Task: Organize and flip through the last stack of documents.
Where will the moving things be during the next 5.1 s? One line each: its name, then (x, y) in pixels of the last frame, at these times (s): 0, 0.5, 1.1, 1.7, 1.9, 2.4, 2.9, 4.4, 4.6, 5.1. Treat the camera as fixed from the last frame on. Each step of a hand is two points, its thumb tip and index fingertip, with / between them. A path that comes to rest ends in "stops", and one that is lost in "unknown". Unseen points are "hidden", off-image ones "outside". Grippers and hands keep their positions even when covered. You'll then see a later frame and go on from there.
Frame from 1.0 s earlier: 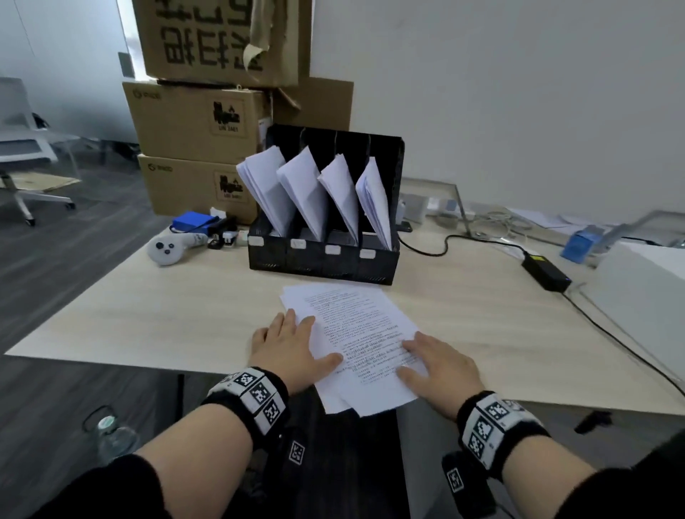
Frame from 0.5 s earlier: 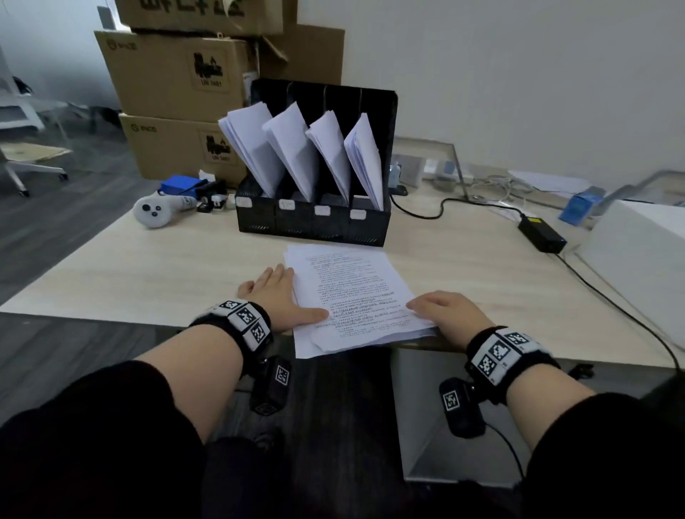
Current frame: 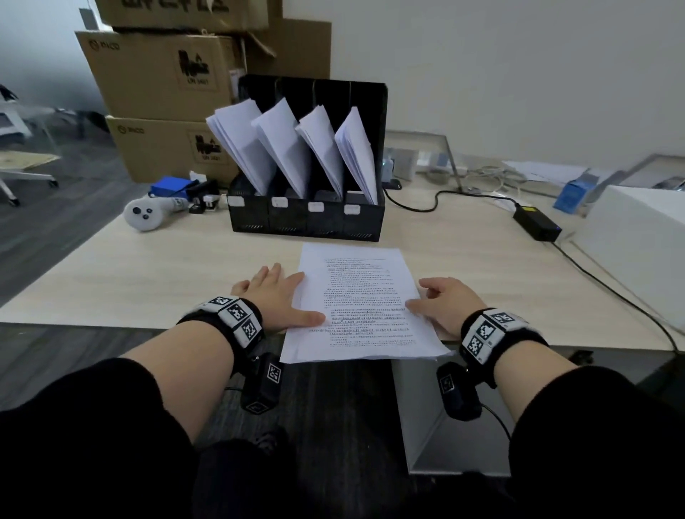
stack of printed documents: (361, 302) (362, 309) (363, 303) (366, 304) (366, 302) (394, 269) (441, 251) (362, 300) (360, 304) (356, 308)
left hand: (324, 316)/(299, 271) (324, 330)/(297, 271) (327, 325)/(300, 271) (329, 324)/(303, 273) (329, 324)/(304, 273) (321, 302)/(304, 273) (320, 307)/(297, 271) (316, 299)/(302, 274) (313, 305)/(302, 273) (306, 304)/(301, 275)
right hand: (408, 304)/(413, 296) (391, 308)/(406, 306) (408, 297)/(420, 275) (420, 299)/(425, 300) (429, 294)/(428, 298) (439, 276)/(436, 282) (481, 289)/(480, 291) (406, 295)/(407, 294) (421, 291)/(422, 295) (408, 328)/(431, 366)

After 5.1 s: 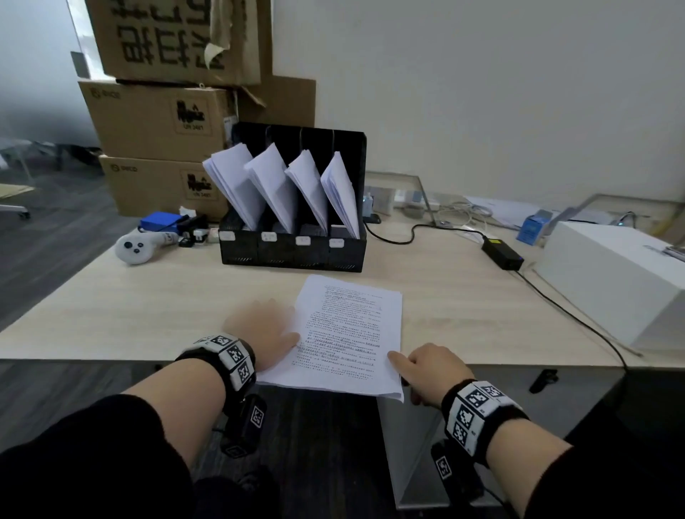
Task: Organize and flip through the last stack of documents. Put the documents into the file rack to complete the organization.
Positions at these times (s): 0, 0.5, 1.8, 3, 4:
stack of printed documents: (342, 335) (342, 336) (420, 159) (347, 146) (357, 180)
left hand: (295, 332)/(290, 305) (294, 339)/(279, 303) (345, 204)/(349, 199) (343, 172)/(363, 161) (339, 191)/(360, 182)
right hand: (392, 353)/(414, 389) (384, 348)/(376, 342) (446, 171)/(434, 162) (351, 186)/(350, 183) (357, 213)/(363, 209)

